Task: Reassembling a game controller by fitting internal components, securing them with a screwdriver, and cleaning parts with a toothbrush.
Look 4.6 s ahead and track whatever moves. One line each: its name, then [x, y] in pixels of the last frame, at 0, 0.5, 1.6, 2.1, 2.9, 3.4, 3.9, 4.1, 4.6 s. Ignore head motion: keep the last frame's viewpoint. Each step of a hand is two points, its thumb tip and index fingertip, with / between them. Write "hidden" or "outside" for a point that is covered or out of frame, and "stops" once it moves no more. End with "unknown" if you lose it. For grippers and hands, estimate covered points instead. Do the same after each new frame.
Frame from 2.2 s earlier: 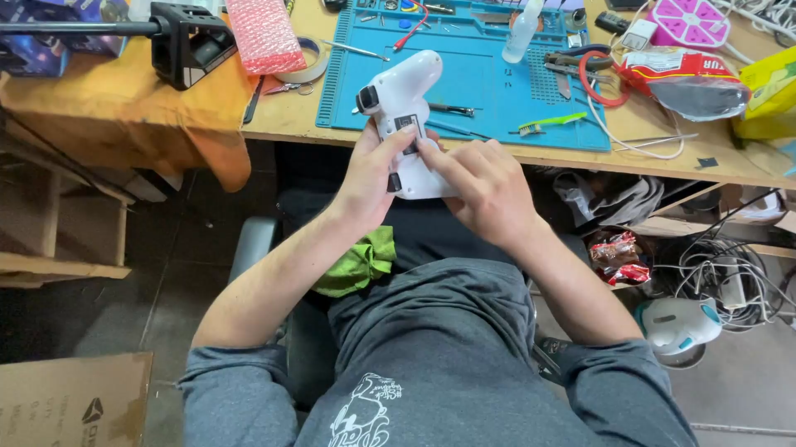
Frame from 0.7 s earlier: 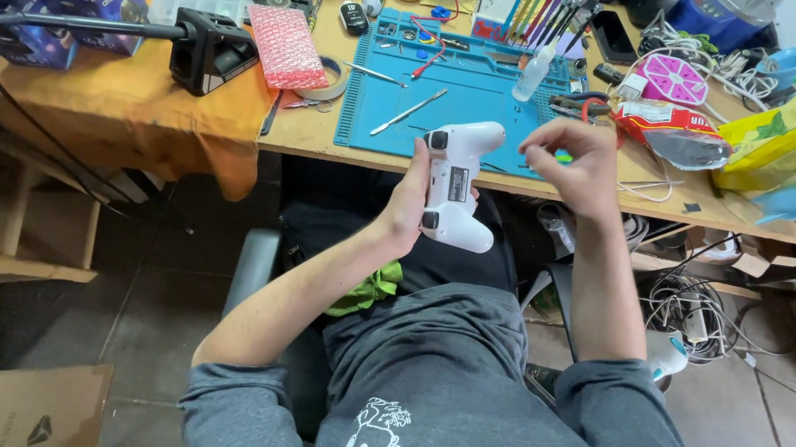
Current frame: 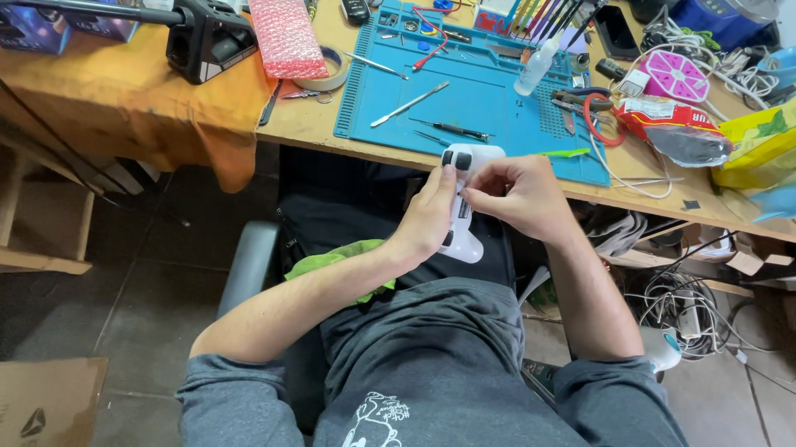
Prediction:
white game controller: [461, 205] [469, 212] [452, 170] [460, 172] [472, 197] [455, 182] [446, 158] stops
black precision screwdriver: [455, 129] [455, 129] hidden [558, 131] [524, 194] [493, 195] [486, 184] stops
left hand: [447, 166]/[467, 170] [457, 170]/[482, 172] [415, 132]/[466, 145] [473, 178]/[466, 156] [484, 208]/[469, 174] [471, 198]/[455, 164] [459, 186]/[442, 143] stops
right hand: [466, 197]/[469, 194] [470, 197]/[468, 186] [476, 134]/[489, 134] [562, 112]/[568, 113] [512, 196]/[560, 189] [499, 197]/[517, 211] [509, 183]/[499, 174] [502, 186]/[498, 183] [500, 185]/[496, 187]

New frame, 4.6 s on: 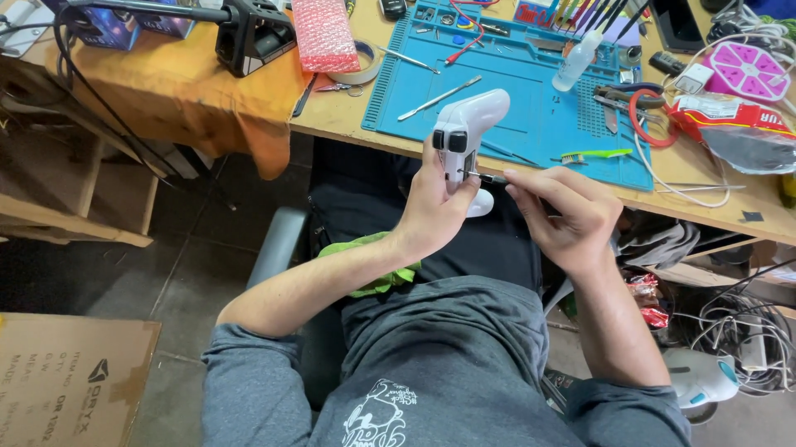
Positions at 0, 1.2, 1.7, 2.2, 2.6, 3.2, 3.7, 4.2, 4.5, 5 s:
white game controller: [464, 150] [463, 152] [464, 136] [467, 131] [472, 136] [476, 139] stops
black precision screwdriver: [498, 179] [495, 180] [489, 176] [481, 174] [479, 181] [474, 182] [473, 183] [475, 185] [478, 180] [477, 178]
left hand: [474, 180]/[458, 133] [471, 184]/[456, 138] [462, 174]/[451, 109] [451, 162]/[454, 95] [445, 175]/[460, 109] [443, 177]/[461, 109] [443, 180]/[461, 110] [445, 174]/[471, 107] stops
right hand: [510, 180]/[505, 181] [509, 179]/[500, 180] [505, 177]/[500, 179] [496, 176]/[484, 178] [489, 193]/[484, 176] [484, 178]/[473, 191] [480, 181]/[471, 201] [484, 186]/[473, 205] [482, 186]/[478, 174] [479, 185]/[477, 175]

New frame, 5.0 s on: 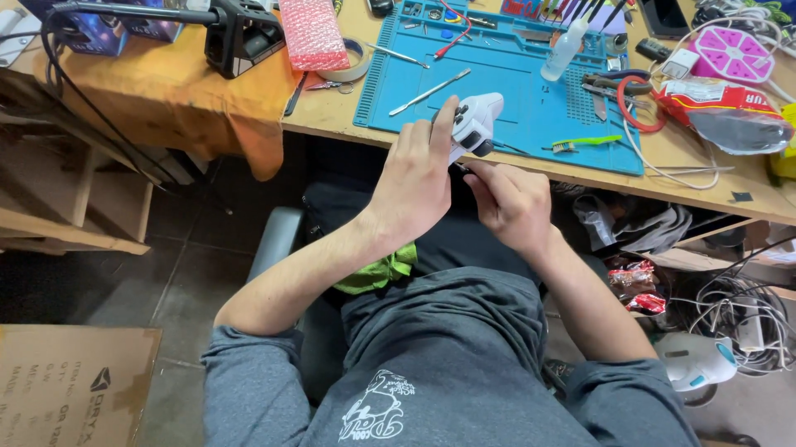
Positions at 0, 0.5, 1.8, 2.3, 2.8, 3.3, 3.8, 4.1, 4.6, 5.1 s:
white game controller: [468, 132] [439, 105] [474, 199] [474, 211] [473, 197] [476, 199] [473, 177] [468, 168] [469, 163] [469, 159]
black precision screwdriver: [466, 170] [495, 141] [545, 159] [541, 164] [536, 170] [534, 181] [533, 186] [529, 184] [519, 182] [521, 190]
left hand: [434, 166]/[452, 100] [431, 142]/[413, 65] [485, 213]/[490, 178] [498, 193]/[500, 186] [495, 174]/[492, 167] [499, 182]/[500, 170] [489, 178]/[479, 152] [483, 172]/[474, 141] [484, 170]/[475, 138] [481, 167]/[471, 133]
right hand: [469, 177]/[466, 167] [489, 149]/[491, 147] [501, 148]/[499, 145] [527, 150]/[540, 100] [532, 168]/[529, 161] [519, 170]/[514, 167] [519, 173]/[512, 174] [510, 177]/[511, 172] [515, 176]/[507, 171] [512, 183]/[502, 176]

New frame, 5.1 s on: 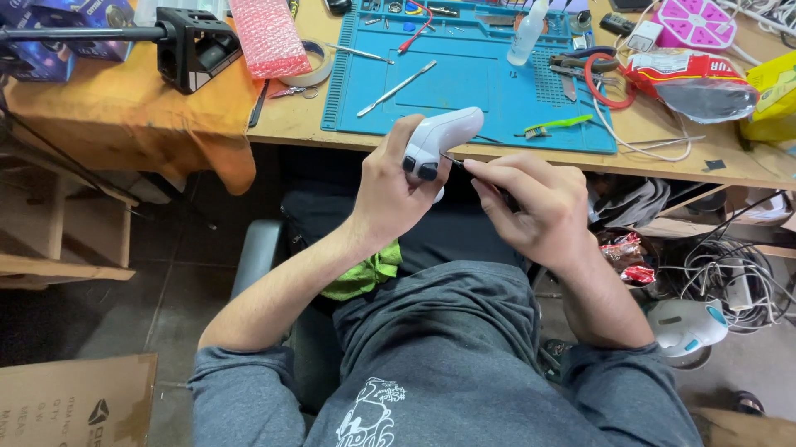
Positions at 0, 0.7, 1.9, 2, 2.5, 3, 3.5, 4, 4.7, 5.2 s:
white game controller: [434, 154] [433, 153] [427, 157] [415, 159] [418, 162] [427, 151] [437, 150] [439, 149] [443, 138] [421, 144]
black precision screwdriver: [488, 181] [483, 178] [469, 171] [465, 174] [465, 176] [474, 165] [478, 169] [476, 166] [488, 171] [447, 160]
left hand: [447, 160]/[432, 128] [447, 160]/[431, 127] [441, 170]/[428, 125] [428, 175]/[414, 127] [422, 177]/[417, 121] [435, 165]/[428, 111] [443, 167]/[437, 109] [442, 164]/[439, 108] [451, 156]/[451, 99] [418, 172]/[418, 108]
right hand: [478, 175]/[466, 169] [468, 176]/[464, 162] [477, 177]/[469, 165] [473, 178]/[463, 161] [477, 187]/[476, 174] [479, 180]/[481, 156] [480, 180]/[491, 165] [481, 180]/[485, 154] [484, 162]/[483, 165] [451, 165]/[459, 167]

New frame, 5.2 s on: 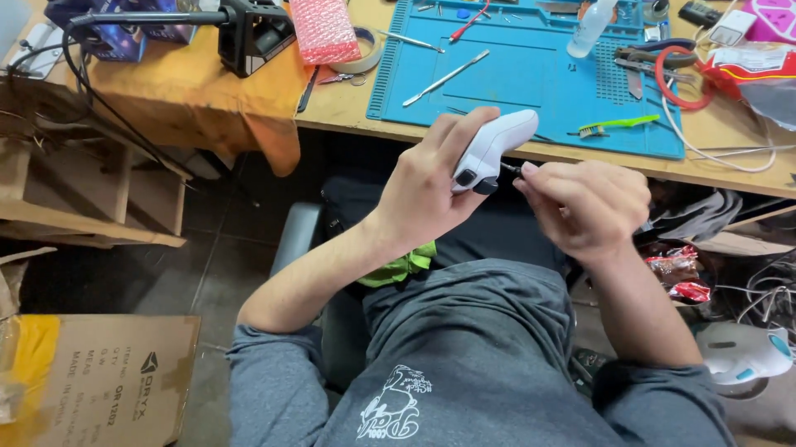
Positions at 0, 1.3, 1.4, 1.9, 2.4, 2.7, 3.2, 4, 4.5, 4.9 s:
white game controller: [488, 153] [477, 156] [478, 154] [437, 172] [441, 180] [414, 202] [421, 219] [468, 206] [464, 211] [464, 218]
black precision screwdriver: [516, 171] [501, 176] [501, 176] [578, 132] [596, 79] [581, 69] [573, 72] [577, 143] [579, 143] [555, 143]
left hand: [479, 181]/[490, 117] [450, 180]/[479, 122] [455, 171]/[478, 123] [464, 154]/[467, 115] [468, 164]/[478, 145] [423, 206]/[460, 172] [429, 222]/[473, 186] [497, 193]/[499, 179] [496, 190]/[505, 184] [494, 203]/[511, 196]
right hand: [521, 177]/[529, 179] [512, 177]/[497, 186] [511, 177]/[495, 184] [589, 129]/[578, 127] [576, 89]/[578, 84] [559, 85]/[568, 89] [565, 86]/[571, 96] [534, 164]/[536, 161] [520, 159]/[528, 149] [531, 170]/[523, 155]

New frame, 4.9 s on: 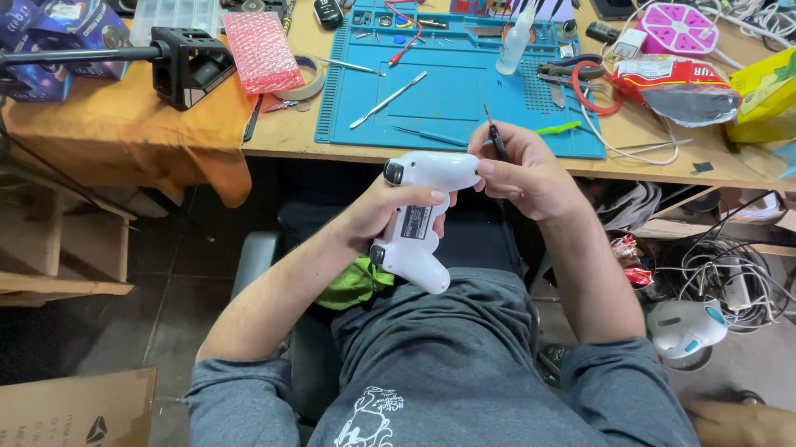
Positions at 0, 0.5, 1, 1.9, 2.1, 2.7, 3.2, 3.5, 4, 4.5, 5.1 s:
white game controller: [415, 217] [422, 219] [411, 204] [424, 214] [423, 215] [423, 214] [424, 208] [424, 208] [414, 193] [411, 174] [407, 171]
black precision screwdriver: [496, 139] [496, 139] [519, 103] [550, 123] [549, 128] [537, 138] [513, 142] [514, 133] [504, 135] [496, 141] [499, 146]
left hand: [442, 200]/[459, 192] [444, 176]/[467, 180] [428, 156]/[448, 165] [445, 173]/[457, 176] [446, 176]/[458, 177] [446, 176]/[455, 175] [446, 179]/[446, 168] [451, 178]/[447, 182] [440, 167]/[435, 169] [426, 169]/[415, 144] [429, 174]/[411, 140]
right hand: [476, 166]/[469, 152] [478, 154]/[468, 145] [519, 128]/[506, 134] [507, 137]/[500, 141] [500, 140]/[497, 143] [485, 146]/[486, 142] [475, 147]/[561, 95] [473, 143]/[568, 88] [500, 133]/[520, 117] [502, 132]/[496, 122] [492, 143]/[497, 123]

